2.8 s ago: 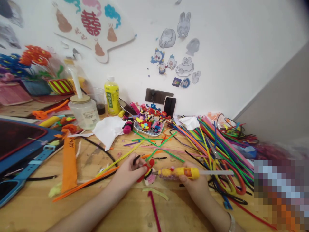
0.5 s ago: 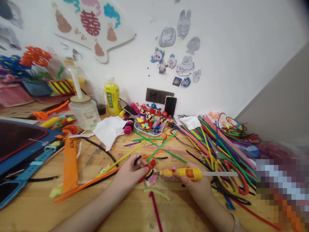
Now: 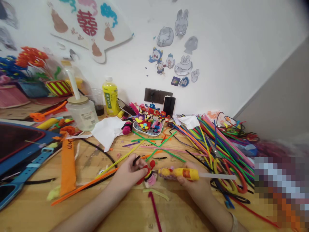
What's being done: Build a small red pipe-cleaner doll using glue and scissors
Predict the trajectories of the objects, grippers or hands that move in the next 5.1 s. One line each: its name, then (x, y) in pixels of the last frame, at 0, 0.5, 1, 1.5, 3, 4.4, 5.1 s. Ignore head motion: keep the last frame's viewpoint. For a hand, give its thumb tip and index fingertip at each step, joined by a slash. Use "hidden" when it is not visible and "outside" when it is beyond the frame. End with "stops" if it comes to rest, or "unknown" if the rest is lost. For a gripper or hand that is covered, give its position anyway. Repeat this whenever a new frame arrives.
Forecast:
small red pipe-cleaner doll: (149, 174) (149, 175) (150, 176) (150, 177) (150, 181) (153, 174) (153, 174)
yellow hot glue gun: (182, 174) (184, 160) stops
left hand: (151, 169)/(140, 166) (149, 169)/(140, 166) (150, 172)/(139, 168) (151, 172)/(140, 168) (149, 175)/(147, 168) (154, 179)/(151, 171) (155, 184)/(153, 172)
right hand: (176, 173)/(185, 180) (181, 161)/(185, 158) (169, 173)/(164, 174) (158, 176)/(156, 179) (143, 158)/(145, 161) (158, 176)/(160, 179) (160, 173)/(162, 176)

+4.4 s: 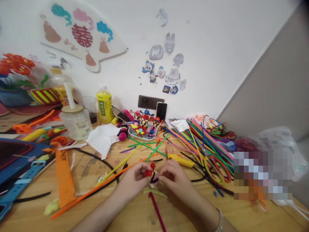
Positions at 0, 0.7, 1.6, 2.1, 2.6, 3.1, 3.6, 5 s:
right hand: (157, 177)/(159, 179) (158, 173)/(160, 176) (174, 159)/(174, 162) (177, 158)/(175, 159) (172, 161)/(175, 164) (170, 167)/(166, 169) (161, 175)/(156, 173) (159, 180)/(157, 177)

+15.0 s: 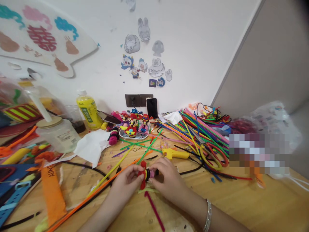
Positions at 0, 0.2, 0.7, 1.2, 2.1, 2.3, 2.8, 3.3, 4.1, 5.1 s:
small red pipe-cleaner doll: (146, 175) (146, 174) (146, 174) (146, 174) (146, 175) (144, 175) (138, 174) (141, 172) (149, 175) (149, 179)
left hand: (148, 176)/(144, 172) (148, 175)/(144, 172) (148, 175)/(144, 172) (147, 175)/(143, 172) (147, 175)/(144, 171) (145, 172)/(144, 168) (134, 163)/(136, 163) (141, 177)/(141, 163) (144, 175)/(141, 163) (152, 182)/(145, 183)
right hand: (152, 178)/(149, 175) (152, 180)/(150, 174) (152, 179)/(149, 174) (152, 179)/(149, 174) (160, 166)/(159, 166) (177, 148)/(176, 157) (186, 143)/(180, 150) (158, 170)/(154, 173) (154, 172)/(148, 175) (153, 182)/(149, 180)

